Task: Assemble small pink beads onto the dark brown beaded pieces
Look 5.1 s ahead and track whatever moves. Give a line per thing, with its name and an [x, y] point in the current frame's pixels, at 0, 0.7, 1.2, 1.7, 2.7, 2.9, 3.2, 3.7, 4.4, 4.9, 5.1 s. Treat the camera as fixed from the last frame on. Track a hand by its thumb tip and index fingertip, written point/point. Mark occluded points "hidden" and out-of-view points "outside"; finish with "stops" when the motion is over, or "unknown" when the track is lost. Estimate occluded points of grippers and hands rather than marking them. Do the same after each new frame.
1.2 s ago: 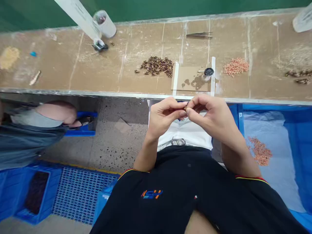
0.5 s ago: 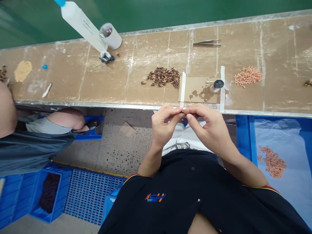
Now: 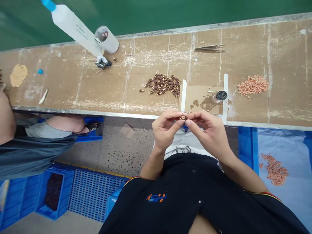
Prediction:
dark brown beaded piece: [183, 118] [185, 116] [182, 116] [181, 114] outside outside outside outside outside hidden hidden
dark brown beaded piece: [142, 90] [142, 90] [142, 90] [142, 90] [142, 90] [141, 89] [142, 91] [142, 94] [174, 98] [180, 102] [170, 104]
left hand: [185, 120]/[182, 115] [186, 118]/[182, 118] [184, 117]/[180, 118] [183, 116]/[179, 116] [148, 92]/[146, 81] [145, 90]/[145, 84] [147, 91]/[148, 87] [143, 93]/[145, 93] [175, 100]/[176, 95] [179, 101]/[183, 97] [169, 105]/[176, 103]
right hand: [182, 121]/[186, 122] [182, 118]/[188, 123] [177, 116]/[186, 123] [175, 116]/[186, 120] outside outside [261, 99]/[251, 104] [249, 99]/[250, 101] [250, 99]/[248, 102] [258, 104]/[261, 105] [260, 104]/[263, 105]

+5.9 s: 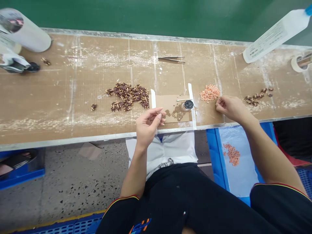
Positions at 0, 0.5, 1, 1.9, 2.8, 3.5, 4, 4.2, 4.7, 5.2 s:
dark brown beaded piece: [160, 114] [156, 115] [156, 116] [155, 117] [166, 133] stops
small pink bead: [216, 104] [211, 101] [192, 105] [192, 105] [170, 131] [170, 130] hidden hidden hidden hidden
left hand: [163, 114]/[163, 111] [159, 116]/[159, 109] [160, 117]/[160, 111] [161, 118]/[161, 112] [170, 133]/[167, 128] [171, 135]/[170, 129] [172, 136]/[171, 129] [171, 135]/[170, 129] [167, 132]/[166, 127] [168, 134]/[165, 131]
right hand: [217, 107]/[221, 108] [212, 106]/[216, 108] [196, 106]/[197, 108] [196, 106]/[197, 108] [171, 131]/[174, 137] [171, 132]/[173, 138] [169, 134]/[171, 138] [163, 133]/[169, 137] [163, 137]/[170, 136] [163, 134]/[172, 136]

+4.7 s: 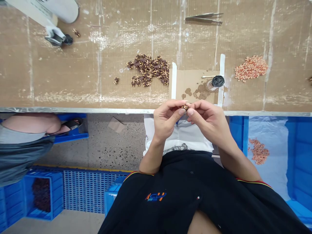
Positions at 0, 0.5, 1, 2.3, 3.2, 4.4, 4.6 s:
dark brown beaded piece: [186, 107] [186, 109] [186, 107] outside outside outside hidden
dark brown beaded piece: [117, 81] [117, 81] [117, 81] [121, 71] [125, 89] [169, 90] [170, 89]
left hand: [187, 109]/[185, 105] [187, 111]/[184, 109] [186, 109]/[182, 108] [127, 86]/[127, 74] [130, 93]/[127, 85] [167, 92]/[172, 92] [171, 90]/[175, 87]
right hand: [182, 113]/[189, 115] [182, 110]/[191, 115] [180, 109]/[190, 113] outside [242, 83]/[239, 87] [247, 89]/[251, 90] [249, 87]/[251, 89]

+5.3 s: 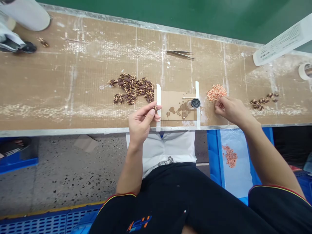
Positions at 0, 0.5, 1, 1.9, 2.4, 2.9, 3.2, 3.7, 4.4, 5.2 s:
dark brown beaded piece: [156, 108] [154, 110] [151, 112] [149, 115] [162, 134] [165, 141] [166, 141] [163, 139] [165, 142] [166, 138]
small pink bead: [215, 106] [211, 102] [197, 104] [199, 102] [173, 127] [172, 128] [171, 128] hidden hidden hidden
left hand: [157, 110]/[155, 103] [155, 109]/[155, 103] [156, 110]/[157, 103] [158, 114]/[157, 107] [168, 130]/[168, 121] [172, 134]/[172, 124] [172, 133]/[171, 126] [169, 131]/[170, 125] [169, 132]/[168, 126] [168, 132]/[165, 129]
right hand: [217, 107]/[217, 109] [214, 105]/[215, 107] [203, 104]/[204, 107] [202, 104]/[204, 107] [173, 128]/[176, 134] [172, 128]/[174, 135] [172, 130]/[174, 135] [172, 130]/[168, 135] [168, 135]/[171, 132] [163, 134]/[171, 134]

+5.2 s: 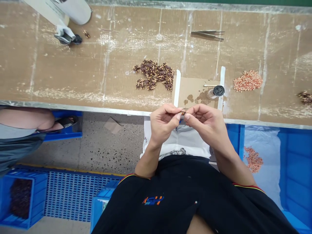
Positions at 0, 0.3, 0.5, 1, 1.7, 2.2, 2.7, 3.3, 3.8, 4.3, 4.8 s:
dark brown beaded piece: [183, 112] [194, 109] [248, 98] outside outside outside hidden hidden hidden hidden hidden
dark brown beaded piece: hidden hidden hidden [140, 80] [146, 98] [174, 96] stops
left hand: [184, 115]/[181, 114] [179, 113]/[180, 104] [138, 90]/[133, 77] [141, 85]/[142, 79] [149, 97]/[146, 95] [176, 96]/[173, 94] [175, 100]/[174, 98] [175, 101]/[175, 98] [175, 100]/[175, 97] [175, 99]/[174, 97] [174, 99]/[174, 95]
right hand: [179, 115]/[186, 119] [188, 113]/[193, 117] [237, 103]/[239, 107] [286, 100]/[286, 96] [234, 93]/[237, 96] [239, 98]/[239, 100] [238, 93]/[234, 98] [238, 94]/[237, 97] [240, 98]/[236, 100] [237, 96]/[236, 100] [234, 97]/[234, 99]

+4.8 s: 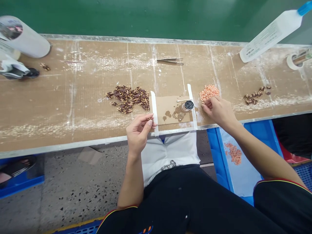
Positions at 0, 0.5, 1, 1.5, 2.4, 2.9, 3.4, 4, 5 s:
small pink bead: hidden hidden hidden hidden hidden hidden hidden [209, 107] [192, 105]
left hand: [153, 120]/[153, 115] [152, 121]/[152, 116] [153, 120]/[153, 116] [154, 120]/[153, 116] [151, 118]/[150, 113] [151, 117]/[150, 113] [147, 116]/[149, 110] [159, 120]/[156, 113] [161, 122]/[160, 115]
right hand: [204, 106]/[205, 108] [205, 106]/[205, 109] [207, 107]/[209, 109] [208, 109]/[212, 111] [211, 108]/[212, 110] [209, 106]/[210, 109] [207, 108]/[210, 109] [209, 108]/[213, 109] [197, 105]/[198, 108]

